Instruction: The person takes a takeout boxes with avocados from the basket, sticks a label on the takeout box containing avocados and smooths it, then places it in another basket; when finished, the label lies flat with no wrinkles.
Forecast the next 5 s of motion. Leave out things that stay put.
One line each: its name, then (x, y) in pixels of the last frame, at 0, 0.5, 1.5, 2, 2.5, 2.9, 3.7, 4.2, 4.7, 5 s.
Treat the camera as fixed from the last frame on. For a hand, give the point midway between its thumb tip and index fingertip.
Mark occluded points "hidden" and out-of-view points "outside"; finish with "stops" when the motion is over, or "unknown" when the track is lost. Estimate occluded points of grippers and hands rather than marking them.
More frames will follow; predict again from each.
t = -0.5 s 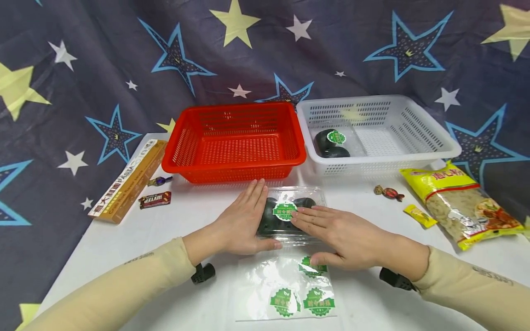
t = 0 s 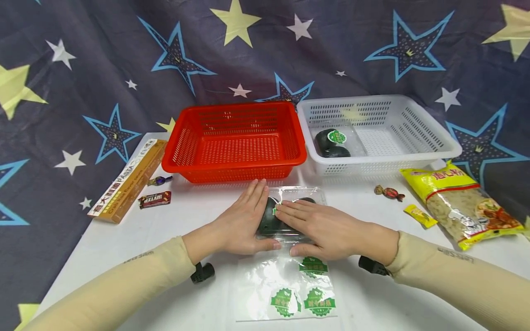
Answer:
right hand: (291, 234) (277, 229) (304, 236) (309, 237) (293, 240) (289, 244) (296, 228) (299, 235) (280, 224) (284, 234)

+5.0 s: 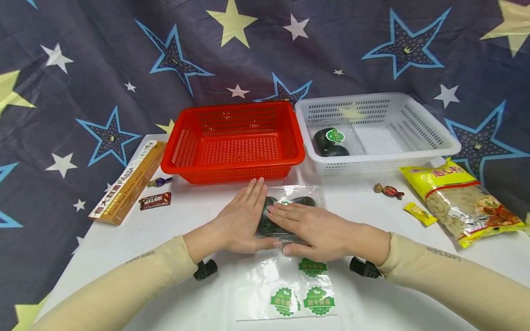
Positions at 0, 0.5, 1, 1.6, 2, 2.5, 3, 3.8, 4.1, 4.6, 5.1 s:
right hand: (283, 234) (281, 237) (282, 241) (292, 225) (299, 236) (291, 247) (276, 232) (279, 237) (276, 233) (281, 227) (294, 225)

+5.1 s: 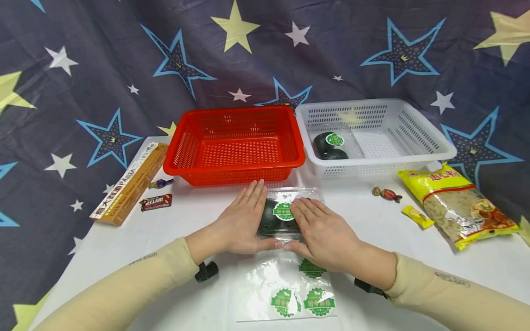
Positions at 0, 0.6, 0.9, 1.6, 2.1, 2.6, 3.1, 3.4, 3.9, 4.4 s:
right hand: (295, 226) (294, 231) (292, 238) (277, 233) (288, 225) (294, 242) (273, 230) (281, 230) (292, 232) (304, 232)

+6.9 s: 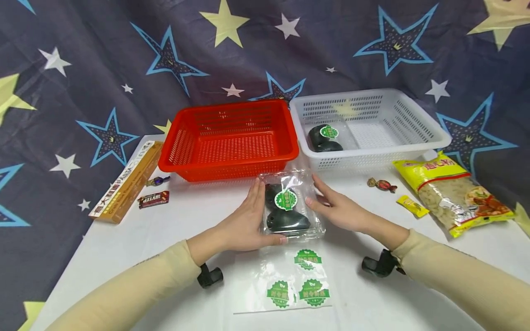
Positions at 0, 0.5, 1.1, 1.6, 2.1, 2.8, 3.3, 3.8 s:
clear takeout box of avocados with green label: (290, 207) (285, 208) (305, 213) (338, 213) (363, 172) (387, 131) (384, 132) hidden
left hand: (283, 210) (278, 211) (293, 178) (312, 152) stops
right hand: (315, 188) (314, 196) (333, 201) (370, 199) unknown

